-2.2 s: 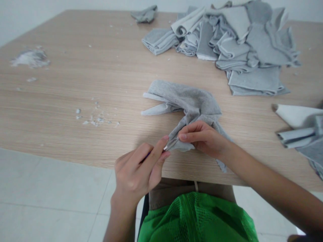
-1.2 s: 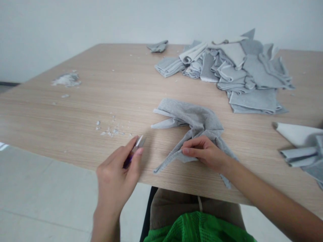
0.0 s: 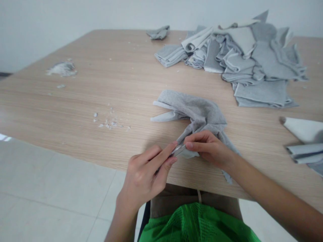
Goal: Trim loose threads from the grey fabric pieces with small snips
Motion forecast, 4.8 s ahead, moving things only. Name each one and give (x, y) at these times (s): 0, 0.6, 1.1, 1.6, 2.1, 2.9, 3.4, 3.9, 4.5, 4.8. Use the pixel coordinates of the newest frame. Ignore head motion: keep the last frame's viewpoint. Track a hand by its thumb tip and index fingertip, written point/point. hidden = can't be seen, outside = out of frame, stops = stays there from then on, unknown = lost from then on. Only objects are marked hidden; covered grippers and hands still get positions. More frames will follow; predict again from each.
small purple thread snips: (171, 155) (168, 158) (166, 158) (165, 157) (153, 156) (163, 164) (154, 157) (153, 153) stops
grey fabric piece with pale edges: (197, 120) (196, 121) (197, 121) (197, 120) (198, 120) (201, 121) (204, 127) (206, 127) stops
left hand: (171, 158)/(178, 144) (171, 159)/(177, 145) (171, 158)/(177, 147) (172, 155)/(177, 149) (160, 155)/(164, 144) (175, 161)/(179, 160) (169, 154)/(170, 157) (166, 152)/(167, 152) (165, 151)/(164, 149) (165, 151)/(164, 150)
right hand: (185, 147)/(185, 150) (185, 147)/(185, 151) (184, 147)/(184, 151) (182, 147)/(183, 150) (181, 150)/(178, 149) (200, 158)/(196, 159) (240, 148)/(232, 146) (249, 190)/(227, 173) (229, 215)/(224, 203) (237, 214)/(223, 209)

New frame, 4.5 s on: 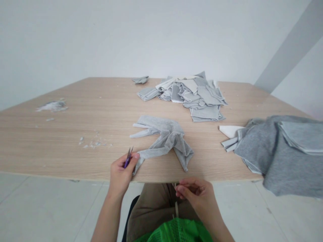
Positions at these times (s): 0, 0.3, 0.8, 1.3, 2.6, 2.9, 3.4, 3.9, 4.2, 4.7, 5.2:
small purple thread snips: (128, 159) (128, 159) (129, 157) (130, 158) (135, 162) (129, 162) (149, 162) (149, 163) (149, 164) (148, 166) (148, 167)
grey fabric piece with pale edges: (169, 136) (168, 136) (166, 136) (163, 136) (162, 134) stops
left hand: (138, 156)/(138, 156) (138, 156)/(138, 157) (137, 155)/(137, 163) (138, 155)/(138, 163) (142, 157)/(144, 160) (140, 162)/(141, 152) (155, 161)/(158, 158) (155, 161)/(158, 160) stops
right hand: (178, 187)/(179, 185) (180, 182)/(178, 188) (171, 157)/(167, 147) (166, 151)/(159, 150) (161, 158)/(159, 159) (161, 157)/(160, 158) (163, 156)/(160, 159) (157, 159)/(154, 157) (159, 156)/(157, 158) (161, 153)/(162, 155) (162, 152)/(163, 155)

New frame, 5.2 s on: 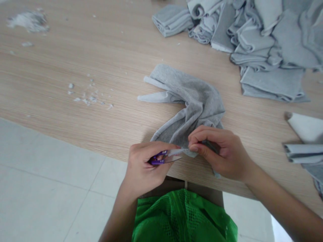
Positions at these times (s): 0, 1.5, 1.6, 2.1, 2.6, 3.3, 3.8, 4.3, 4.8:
small purple thread snips: (163, 159) (180, 156) (180, 156) (185, 155) (188, 156) (186, 156) (186, 157) (185, 156) (138, 167)
left hand: (173, 154)/(179, 153) (188, 162)/(192, 145) (189, 162)/(193, 146) (192, 164)/(191, 153) (191, 166)/(190, 154) (194, 169)/(189, 157) (192, 168)/(189, 156) (189, 165)/(184, 159) (152, 169)/(154, 156)
right hand: (190, 147)/(192, 153) (199, 151)/(199, 155) (199, 151)/(199, 155) (201, 153)/(201, 154) (203, 154)/(202, 155) (201, 157)/(201, 156) (201, 158)/(200, 155) (202, 155)/(202, 154) (200, 143)/(202, 147)

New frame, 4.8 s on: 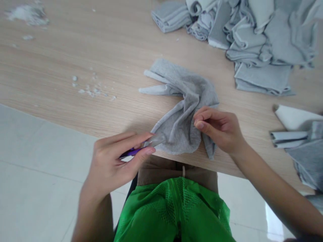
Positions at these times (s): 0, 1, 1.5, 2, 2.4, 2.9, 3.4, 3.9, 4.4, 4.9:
small purple thread snips: (141, 147) (62, 84) (42, 105) (91, 145) (131, 179) (149, 172) (159, 158) (166, 154) (172, 151) (172, 152)
grey fabric piece with pale edges: (189, 102) (186, 112) (186, 112) (186, 112) (190, 108) (190, 108) (189, 107) (189, 103) stops
left hand: (153, 149)/(155, 138) (63, 90)/(63, 81) (55, 107)/(46, 89) unknown
right hand: (195, 124)/(196, 129) (101, 84)/(94, 88) (96, 67)/(104, 77) (227, 155)/(223, 150) (184, 162)/(179, 152) (180, 156)/(172, 152) (182, 153)/(177, 152) (182, 149)/(180, 151) (184, 146)/(182, 150) (185, 145)/(183, 149)

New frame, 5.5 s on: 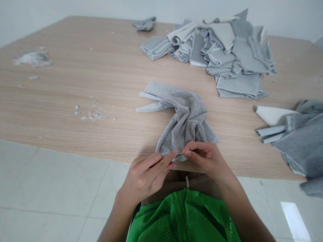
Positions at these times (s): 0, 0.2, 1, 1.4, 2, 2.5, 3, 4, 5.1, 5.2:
small purple thread snips: (171, 161) (171, 161) (85, 125) (140, 162) (166, 160) (162, 162) (158, 164) (173, 167) stops
left hand: (171, 165)/(176, 154) (171, 164)/(176, 153) (86, 128)/(84, 115) (149, 163)/(149, 144) (175, 158)/(177, 163) (173, 161)/(170, 169) (174, 167)/(175, 149) (180, 172)/(178, 155) (179, 171)/(179, 159) (179, 171)/(179, 161)
right hand: (183, 153)/(182, 157) (183, 153)/(182, 157) (183, 154)/(181, 156) (184, 153)/(181, 156) (187, 150)/(180, 154) (186, 160)/(183, 161) (187, 159)/(186, 161) (188, 163)/(187, 163) stops

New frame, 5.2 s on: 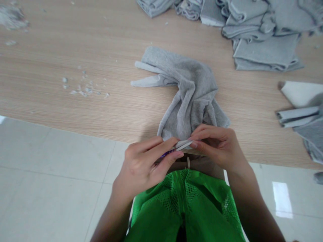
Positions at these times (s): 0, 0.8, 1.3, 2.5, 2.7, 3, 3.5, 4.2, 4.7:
small purple thread snips: (172, 151) (165, 146) (53, 97) (171, 149) (171, 149) (171, 149) (172, 149) (170, 148) (119, 117)
left hand: (179, 154)/(180, 142) (175, 146)/(177, 141) (69, 116)/(74, 100) (179, 153)/(182, 140) (178, 153)/(181, 141) (178, 153)/(181, 143) (176, 153)/(180, 143) (178, 152)/(180, 144) (122, 118)/(120, 109)

